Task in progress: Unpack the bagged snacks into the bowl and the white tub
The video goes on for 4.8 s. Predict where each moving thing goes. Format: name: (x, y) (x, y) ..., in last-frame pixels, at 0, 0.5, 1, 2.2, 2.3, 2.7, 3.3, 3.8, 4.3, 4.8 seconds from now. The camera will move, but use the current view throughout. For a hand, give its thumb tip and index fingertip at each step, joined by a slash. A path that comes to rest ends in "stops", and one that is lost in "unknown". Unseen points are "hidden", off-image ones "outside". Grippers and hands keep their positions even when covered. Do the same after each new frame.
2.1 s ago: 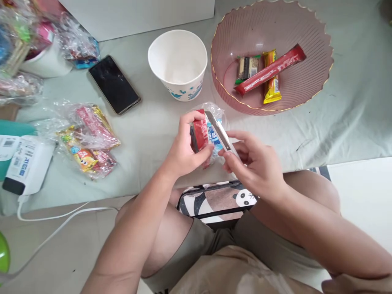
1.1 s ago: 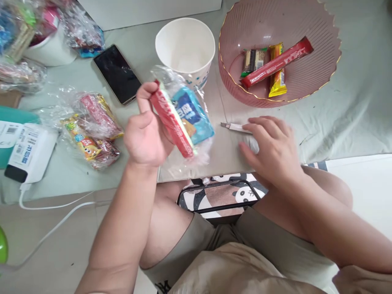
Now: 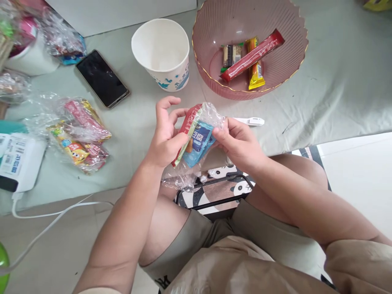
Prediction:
bunch of blue, green and red snack packets: (195, 139) (173, 144) (205, 135) (196, 133) (194, 132) (187, 131) (168, 133) (197, 138) (225, 125) (296, 90)
clear plastic wrap: (195, 143) (186, 136) (210, 121) (197, 128) (198, 123) (193, 120) (189, 131) (196, 130) (187, 133) (175, 130)
left hand: (194, 138)/(180, 104) (180, 132)/(179, 126) (203, 120)/(200, 132) (176, 105)/(184, 115) unknown
right hand: (211, 130)/(221, 138) (236, 100)/(236, 115) (200, 137)/(220, 130) (203, 131)/(205, 121) (204, 130)/(207, 128) (194, 142)/(204, 142) (225, 137)/(236, 125) (184, 148)/(196, 132) unknown

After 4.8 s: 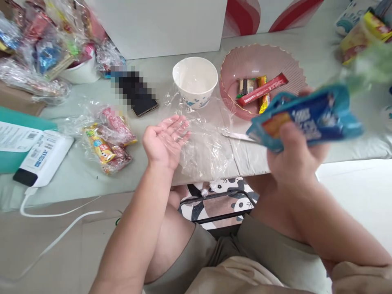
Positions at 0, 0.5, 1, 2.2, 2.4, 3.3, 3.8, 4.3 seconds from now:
bunch of blue, green and red snack packets: (309, 117) (250, 89) stops
clear plastic wrap: (199, 139) (199, 136) (184, 132) (222, 129) (209, 125) (209, 149) (214, 149) (199, 176)
left hand: (163, 124)/(174, 118) (170, 126)/(183, 116) (167, 124)/(184, 127) (177, 123)/(185, 128) (156, 113)/(168, 116) (159, 128)/(155, 130) (158, 120)/(156, 133) (201, 139)/(185, 151)
right hand: (277, 122)/(288, 103) (286, 104)/(282, 96) (225, 139)/(226, 121) (285, 124)/(268, 119) (266, 145)/(267, 112) (268, 137)/(264, 139) (273, 127)/(281, 120) (200, 180)/(194, 149)

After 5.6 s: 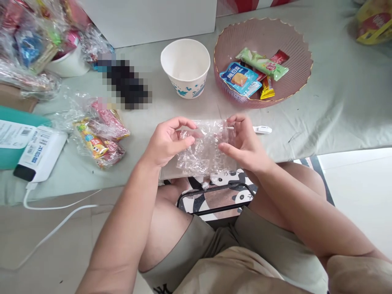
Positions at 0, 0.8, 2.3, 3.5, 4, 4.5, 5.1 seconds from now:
white utility knife: (258, 129) (258, 129) (258, 129) (258, 129) (258, 129) (258, 129) (247, 133)
clear plastic wrap: (206, 147) (212, 149) (183, 22) (187, 69) stops
bunch of red and yellow snack bars: (110, 118) (110, 118) (110, 118) (107, 112) (206, 140) (215, 131) (216, 127)
clear plastic wrap: (108, 117) (108, 117) (108, 117) (104, 109) (206, 138) (215, 129) (217, 127)
left hand: (197, 138)/(192, 129) (188, 129)/(191, 140) (197, 127)/(191, 138) (192, 165)/(185, 169) (202, 135)/(200, 112) unknown
right hand: (219, 144)/(222, 127) (237, 130)/(229, 141) (214, 28)/(209, 14) (119, 127)/(108, 98) (208, 166)/(219, 142) (221, 158)/(218, 144) (248, 137)/(246, 133)

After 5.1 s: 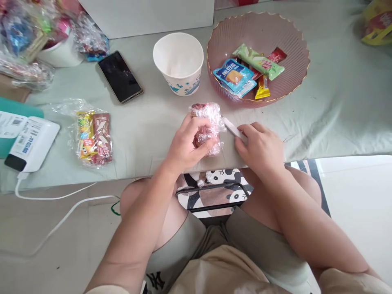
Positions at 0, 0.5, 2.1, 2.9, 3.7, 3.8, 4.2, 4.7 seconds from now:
white utility knife: (239, 135) (225, 139) (241, 137) stops
bunch of red and yellow snack bars: (206, 127) (206, 122) (201, 125) (202, 132) (198, 129) (198, 129) (198, 132) (202, 130)
clear plastic wrap: (208, 127) (206, 121) (200, 124) (203, 124) (200, 132) (201, 132) (200, 134) (202, 135)
right hand: (241, 138)/(239, 134) (222, 138)/(218, 150) (212, 154)/(207, 148) (200, 154)/(209, 143) (225, 139)/(226, 147) (223, 140)/(225, 148) (230, 135)/(230, 143) (246, 134)/(243, 132)

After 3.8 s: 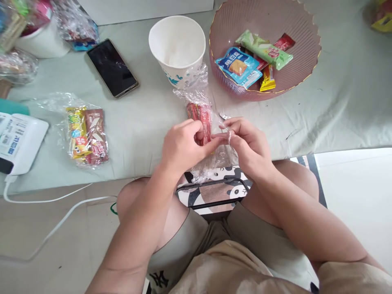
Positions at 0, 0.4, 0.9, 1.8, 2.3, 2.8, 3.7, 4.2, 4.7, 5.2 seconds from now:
bunch of red and yellow snack bars: (200, 123) (201, 126) (204, 125) (205, 123) (203, 125) (203, 124) (205, 130) (231, 128) (238, 98) (246, 66)
clear plastic wrap: (203, 127) (204, 129) (206, 130) (205, 120) (179, 135) (196, 126) (179, 128) (171, 123) (157, 123) (158, 140)
left hand: (221, 139)/(197, 145) (194, 134)/(188, 142) (157, 94)/(152, 113) (193, 142)/(191, 129) (134, 130)/(131, 126) (182, 124)/(182, 122) (163, 103)/(166, 132) (149, 104)/(144, 134) (125, 97)/(124, 125) (117, 99)/(131, 127)
right hand: (228, 135)/(229, 143) (234, 129)/(234, 138) (251, 128)/(249, 126) (215, 152)/(208, 154) (217, 149)/(215, 144) (219, 146)/(214, 122) (201, 141)/(215, 116) (217, 139)/(219, 123) unknown

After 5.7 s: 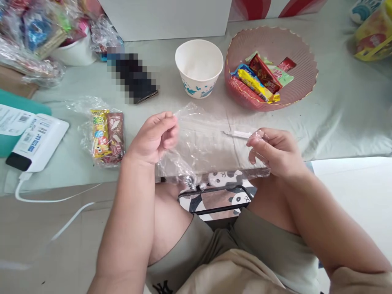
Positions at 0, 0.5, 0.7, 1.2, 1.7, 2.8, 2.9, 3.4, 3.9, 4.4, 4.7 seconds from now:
clear plastic wrap: (205, 145) (222, 138) (206, 138) (215, 159) (228, 155) (202, 162) (204, 169) (223, 137) (222, 128) (228, 134) (227, 137)
left hand: (184, 118)/(164, 127) (182, 124)/(164, 112) (155, 115)/(140, 112) (163, 120)/(156, 112) (165, 135)/(154, 120) (183, 110)/(174, 126) (193, 116)/(183, 132) (211, 134)/(208, 132) (211, 141)/(210, 135) (208, 137)/(209, 135) (210, 135)/(206, 138)
right hand: (249, 137)/(250, 148) (273, 121)/(269, 133) (269, 126)/(269, 138) (254, 142)/(256, 114) (277, 131)/(279, 122) (276, 131)/(284, 121) unknown

